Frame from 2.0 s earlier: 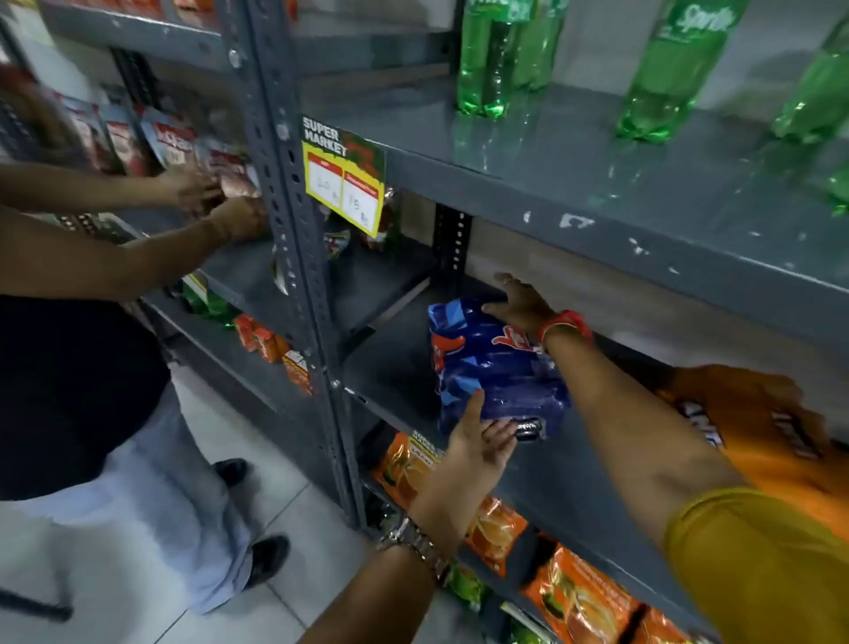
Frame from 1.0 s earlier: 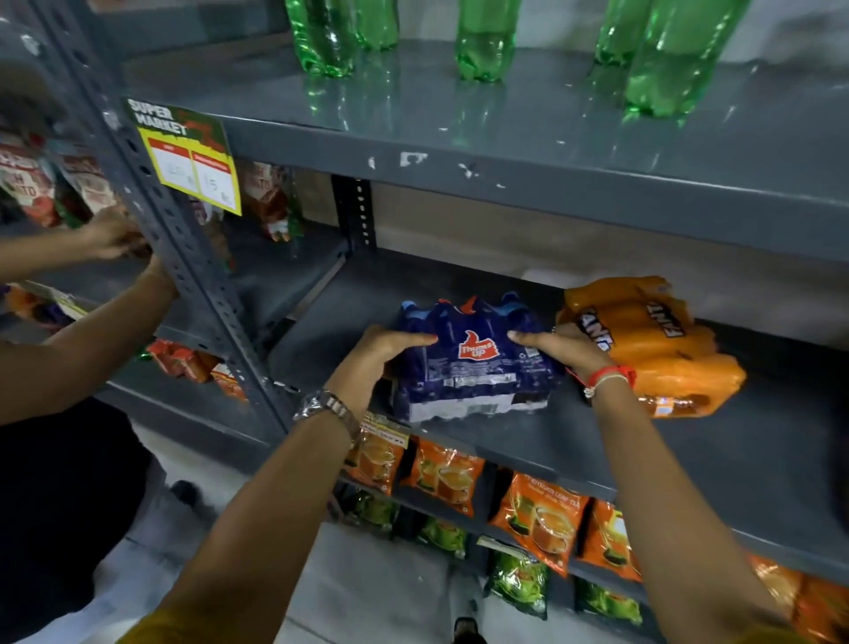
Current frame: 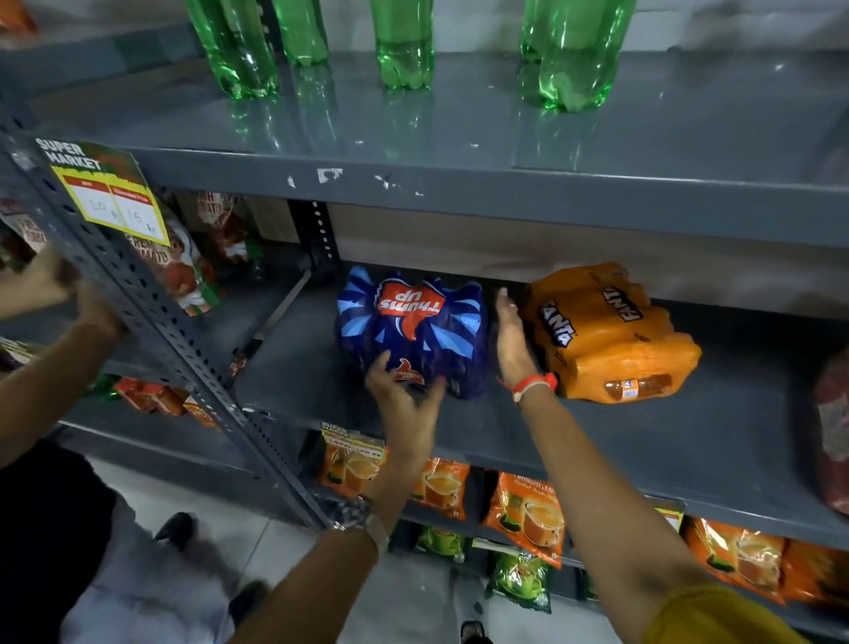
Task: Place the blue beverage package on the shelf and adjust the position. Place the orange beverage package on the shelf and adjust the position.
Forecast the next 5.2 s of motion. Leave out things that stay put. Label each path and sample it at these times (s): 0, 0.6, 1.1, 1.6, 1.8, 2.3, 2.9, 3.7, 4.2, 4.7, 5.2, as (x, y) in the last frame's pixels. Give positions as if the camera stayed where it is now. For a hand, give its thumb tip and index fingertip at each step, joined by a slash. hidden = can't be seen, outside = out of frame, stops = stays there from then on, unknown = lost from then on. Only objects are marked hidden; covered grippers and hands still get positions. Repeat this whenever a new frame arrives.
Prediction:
blue Thums Up bottle pack: (411, 332) (407, 328) (399, 325) (387, 331) (379, 345) (367, 358) (345, 361) (358, 360) stops
orange Fanta bottle pack: (612, 335) (612, 335) (612, 335) (612, 335) (612, 335) (612, 335) (612, 335) (612, 335) (612, 335) (598, 336) (595, 348)
left hand: (445, 380)/(388, 351) (360, 374)/(375, 317) (353, 354)/(338, 346) (330, 306)/(321, 324) (317, 320)/(319, 326) (305, 331)/(309, 338) (281, 334)/(281, 333) (295, 331)/(294, 324) (406, 341)/(398, 327) (601, 329)/(557, 342) (555, 315)/(505, 320)
right hand: (490, 289)/(492, 291) (446, 377)/(427, 373) (462, 273)/(454, 290) (452, 321)/(450, 333) (440, 338)/(444, 352) (432, 356)/(435, 373) (411, 360)/(413, 371) (430, 363)/(429, 374) (555, 349)/(553, 335) unknown

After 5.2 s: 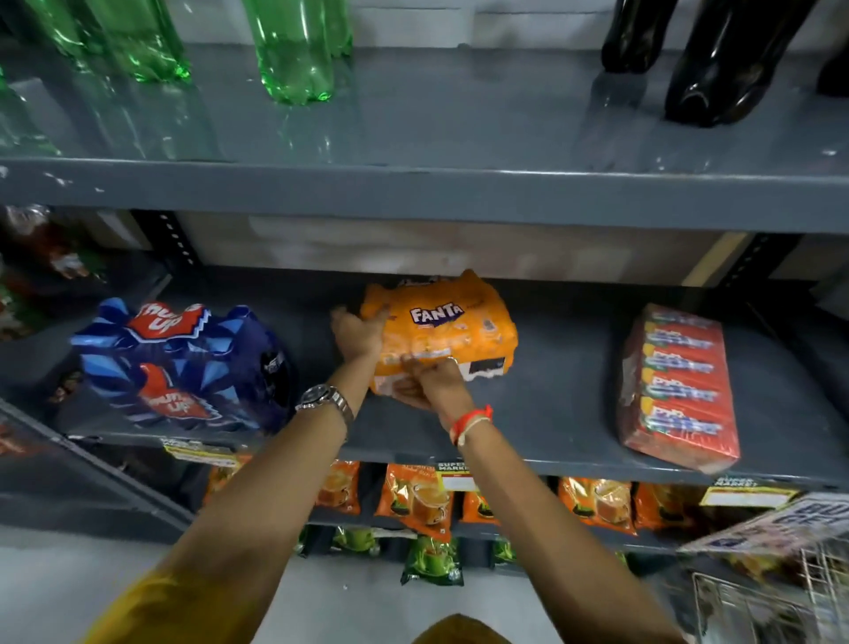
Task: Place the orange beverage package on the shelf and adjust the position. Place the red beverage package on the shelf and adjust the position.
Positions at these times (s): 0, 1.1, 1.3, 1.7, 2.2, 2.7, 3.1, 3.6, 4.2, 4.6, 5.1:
orange Fanta bottle pack: (439, 331) (435, 312) (436, 323) (435, 326) (452, 330) (451, 338) (450, 342) (459, 376) (476, 385) stops
red Maaza carton pack: (678, 388) (678, 388) (678, 388) (678, 388) (678, 388) (678, 388) (678, 388) (678, 388) (678, 388) (678, 388) (638, 379)
left hand: (389, 303)/(352, 312) (395, 325)/(380, 311) (390, 358)/(374, 327) (414, 372)/(389, 347) (478, 400)/(430, 326) (366, 349)/(370, 340) (380, 332)/(382, 337) (384, 365)/(385, 365) (402, 375)/(400, 370) (512, 404)/(492, 387) (711, 425)/(671, 433)
right hand: (402, 360)/(404, 377) (474, 327)/(502, 312) (468, 364)/(503, 327) (512, 270)/(505, 292) (498, 314)/(500, 340) (524, 324)/(537, 327) (540, 317)/(523, 322) (545, 372)/(537, 373) (552, 382)/(555, 377) (671, 391)/(674, 373) (699, 326)/(706, 313)

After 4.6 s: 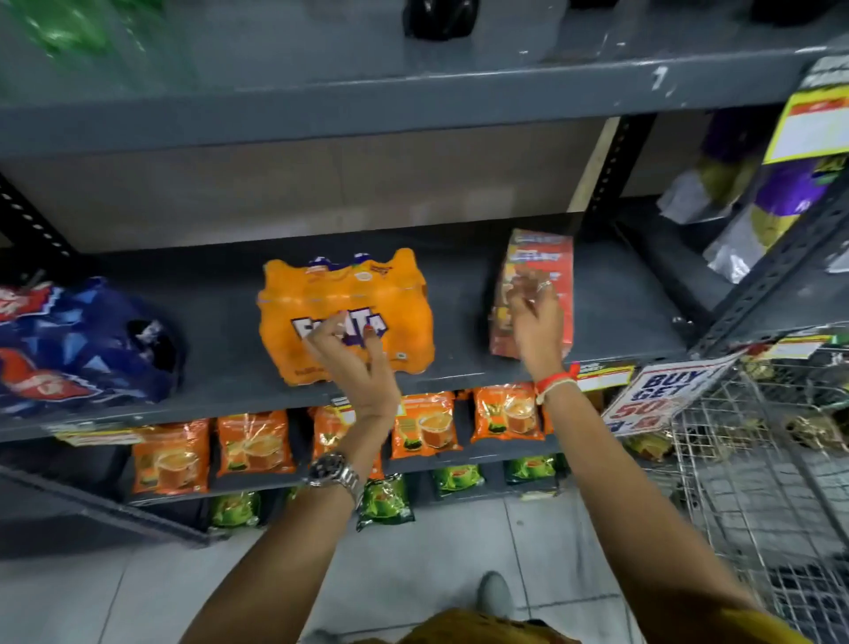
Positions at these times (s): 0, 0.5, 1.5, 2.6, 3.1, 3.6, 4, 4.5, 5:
red Maaza carton pack: (535, 292) (532, 297) (560, 286) (573, 289) (554, 283) (582, 294) (606, 307) stops
left hand: (362, 324)/(345, 312) (548, 319)/(529, 335) (517, 312)/(497, 280) (537, 310)/(535, 288) (504, 304)/(490, 294) (511, 288)/(521, 302) (531, 299)/(543, 314) (533, 307)/(543, 322) (534, 311)/(541, 323)
right hand: (511, 295)/(513, 280) (546, 240)/(557, 229) (614, 293)/(632, 276) (598, 320)/(597, 343) (607, 249)/(611, 250) (649, 273)/(655, 279) (679, 288)/(680, 300) (689, 292)/(684, 305) (686, 291)/(682, 304)

